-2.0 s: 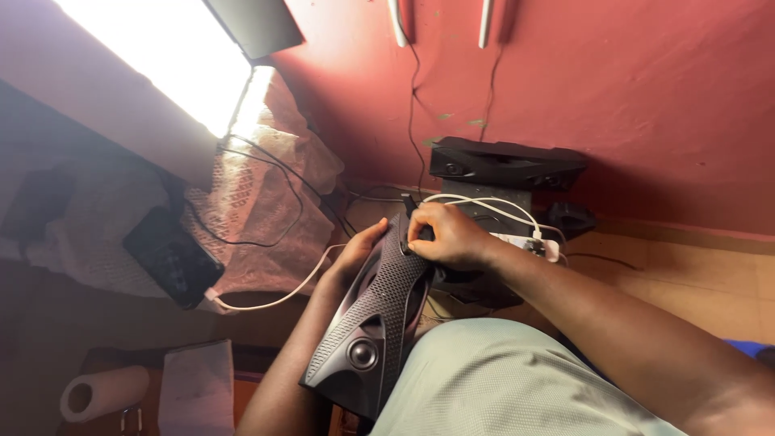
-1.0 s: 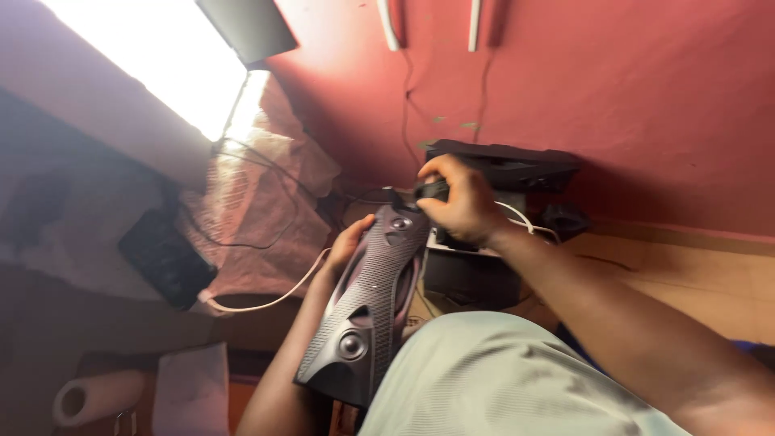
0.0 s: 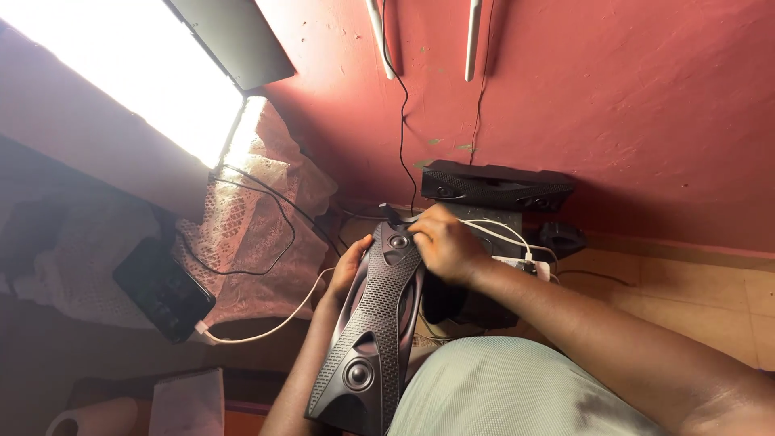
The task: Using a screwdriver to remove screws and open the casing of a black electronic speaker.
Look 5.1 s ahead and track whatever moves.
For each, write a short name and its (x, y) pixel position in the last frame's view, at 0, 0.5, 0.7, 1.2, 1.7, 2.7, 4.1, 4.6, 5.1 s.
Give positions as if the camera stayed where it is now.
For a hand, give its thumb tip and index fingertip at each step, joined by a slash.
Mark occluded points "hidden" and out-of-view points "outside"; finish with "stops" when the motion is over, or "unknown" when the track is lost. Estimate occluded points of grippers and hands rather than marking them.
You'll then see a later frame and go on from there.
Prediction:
dark cloth with red stripes: (441, 298) (440, 275) (446, 270) (459, 257) (405, 224) (404, 220) (410, 227) (410, 226) hidden
right hand: (418, 235)/(414, 230) (416, 207)/(415, 206) (394, 222)/(395, 224) (431, 207)/(426, 208) (412, 226)/(412, 214) (405, 230)/(415, 224) (414, 229)/(407, 225) (428, 232)/(412, 233) (414, 232)/(404, 231)

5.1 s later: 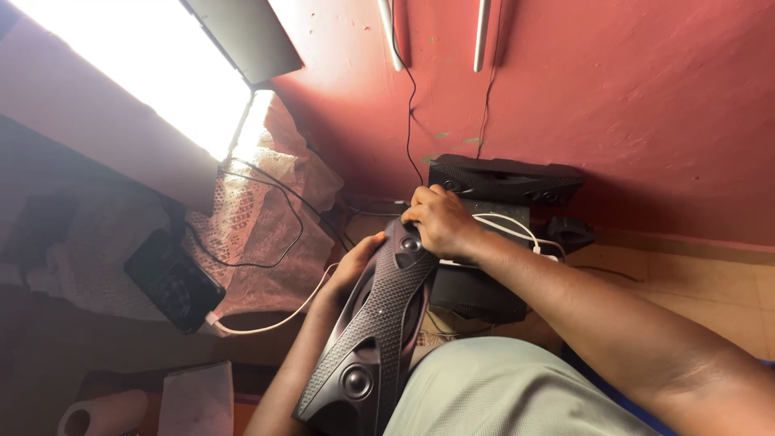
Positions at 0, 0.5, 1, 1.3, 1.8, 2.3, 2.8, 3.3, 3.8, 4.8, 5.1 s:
black speaker with mesh front: (371, 327) (376, 327) (373, 323) (372, 319) (369, 311) (362, 304) (369, 306) (368, 305) (370, 312) (382, 280) (384, 265)
dark cloth with red stripes: hidden hidden hidden hidden (442, 213) (449, 194) (424, 197) (438, 262) (456, 244) (454, 234) (444, 218)
left hand: (377, 235)/(394, 236) (386, 234)/(403, 238) (380, 229)/(402, 235) (376, 226)/(399, 235) (370, 224)/(391, 226) (364, 223)/(403, 227) (367, 224)/(394, 231) (364, 221)/(389, 227) (376, 230)/(396, 217) (393, 276)/(388, 226) (389, 280)/(382, 230)
right hand: (415, 223)/(405, 223) (425, 223)/(413, 221) (441, 226)/(428, 222) (443, 225)/(427, 217) (454, 221)/(442, 218) (453, 196)/(440, 183) (440, 213)/(421, 203) (440, 220)/(428, 211) (441, 220)/(434, 213) (451, 203)/(447, 186) (443, 201)/(441, 191)

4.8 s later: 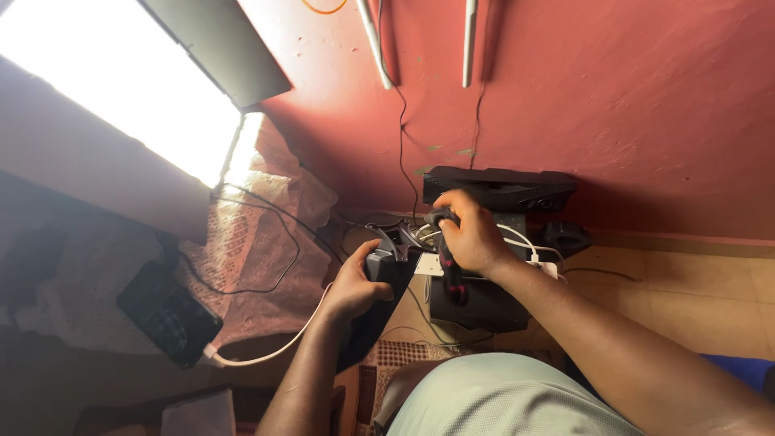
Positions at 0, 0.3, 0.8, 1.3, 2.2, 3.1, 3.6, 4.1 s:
black speaker with mesh front: (380, 300) (381, 285) (388, 306) (392, 311) (392, 303) (394, 300) (387, 314) (389, 303)
dark cloth with red stripes: (449, 252) (438, 236) (388, 271) (368, 254) (387, 261) (428, 204) (364, 264) (390, 241)
left hand: (391, 296)/(383, 245) (387, 300)/(377, 250) (390, 307)/(391, 262) (391, 313)/(391, 263) (392, 299)/(391, 257) (387, 296)/(378, 250) (388, 298)/(393, 263) (387, 301)/(387, 256)
right hand: (444, 221)/(439, 205) (437, 219)/(433, 209) (398, 266)/(382, 266) (381, 256)/(365, 249) (396, 259)/(383, 256) (453, 167)/(445, 145) (374, 276)/(371, 258) (408, 229)/(395, 221)

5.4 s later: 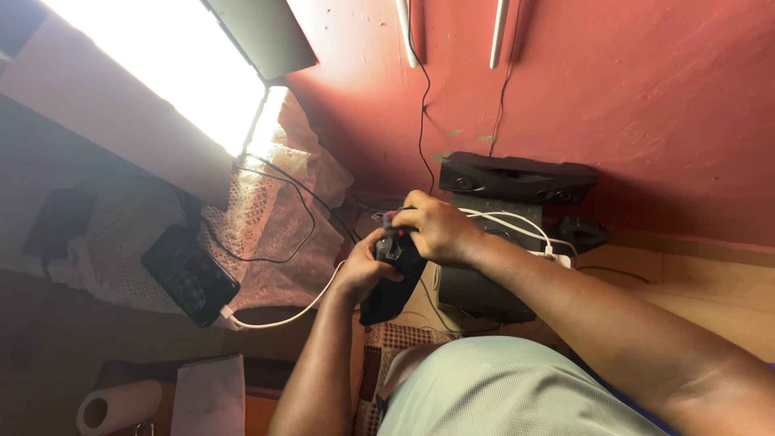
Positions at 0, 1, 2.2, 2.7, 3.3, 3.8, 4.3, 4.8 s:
dark cloth with red stripes: (394, 222) (415, 221) (377, 234) (408, 213) (408, 208) (412, 224) (401, 221) (407, 241)
left hand: (400, 280)/(404, 237) (396, 265)/(391, 223) (403, 256)/(397, 224) (399, 262)/(398, 223) (405, 262)/(400, 223) (404, 266)/(400, 221) (403, 264)/(401, 221) (406, 257)/(407, 221)
right hand: (413, 232)/(399, 229) (428, 228)/(417, 218) (388, 253)/(379, 237) (429, 213)/(411, 210) (433, 207)/(416, 210) (422, 235)/(406, 236) (419, 226)/(406, 227) (421, 235)/(400, 237)

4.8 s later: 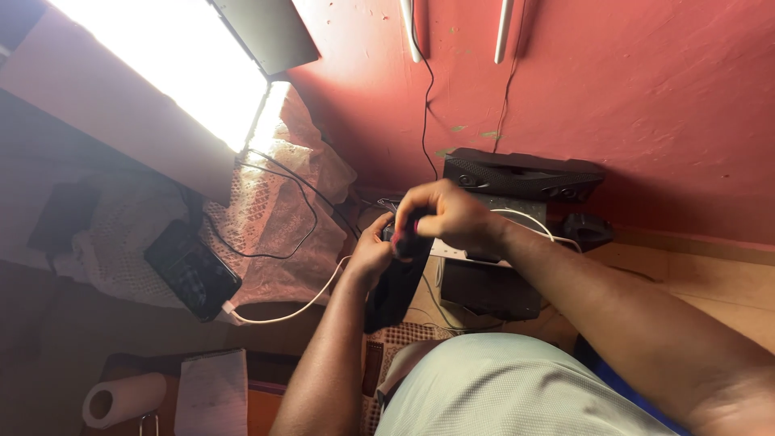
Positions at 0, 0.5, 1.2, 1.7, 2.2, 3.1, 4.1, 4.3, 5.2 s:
dark cloth with red stripes: (407, 236) (403, 221) (413, 199) (415, 219) (410, 211) (411, 181) (390, 195) (392, 201) (429, 181)
right hand: (420, 231)/(400, 233) (416, 222)/(397, 222) (426, 193)/(416, 176) (424, 224)/(415, 213) (405, 219)/(407, 198) (416, 198)/(401, 186) (408, 199)/(387, 190) (409, 204)/(392, 199) (439, 192)/(424, 197)

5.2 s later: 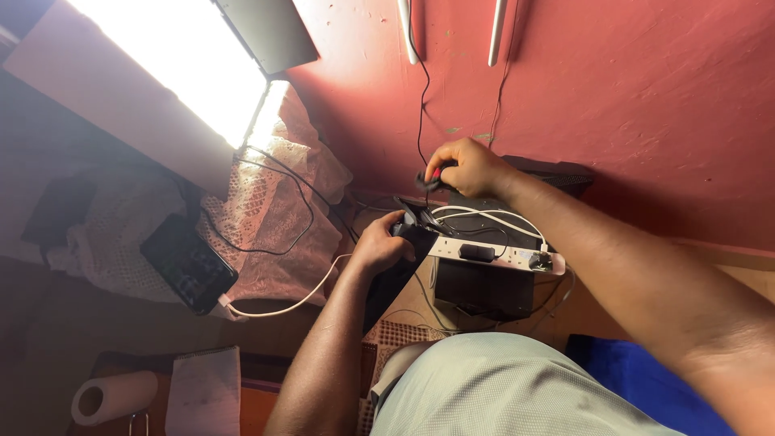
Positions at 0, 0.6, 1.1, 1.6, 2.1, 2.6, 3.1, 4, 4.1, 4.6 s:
dark cloth with red stripes: (431, 179) (410, 202) (408, 199) (449, 214) (445, 200) (443, 203) (446, 202) (404, 184) (402, 187) (415, 197)
left hand: (410, 254)/(402, 213) (410, 257)/(406, 213) (417, 261)/(412, 216) (414, 259)/(415, 213) (413, 250)/(407, 204) (407, 244)/(404, 203) (407, 242)/(400, 203) (404, 229)/(410, 203) stops
right hand: (441, 190)/(427, 194) (427, 207)/(410, 212) (417, 200)/(398, 197) (468, 201)/(455, 207) (441, 191)/(441, 197) (444, 199)/(442, 201) (453, 200)/(446, 202) (424, 205)/(412, 192) (421, 209)/(409, 197) (435, 211)/(423, 205)

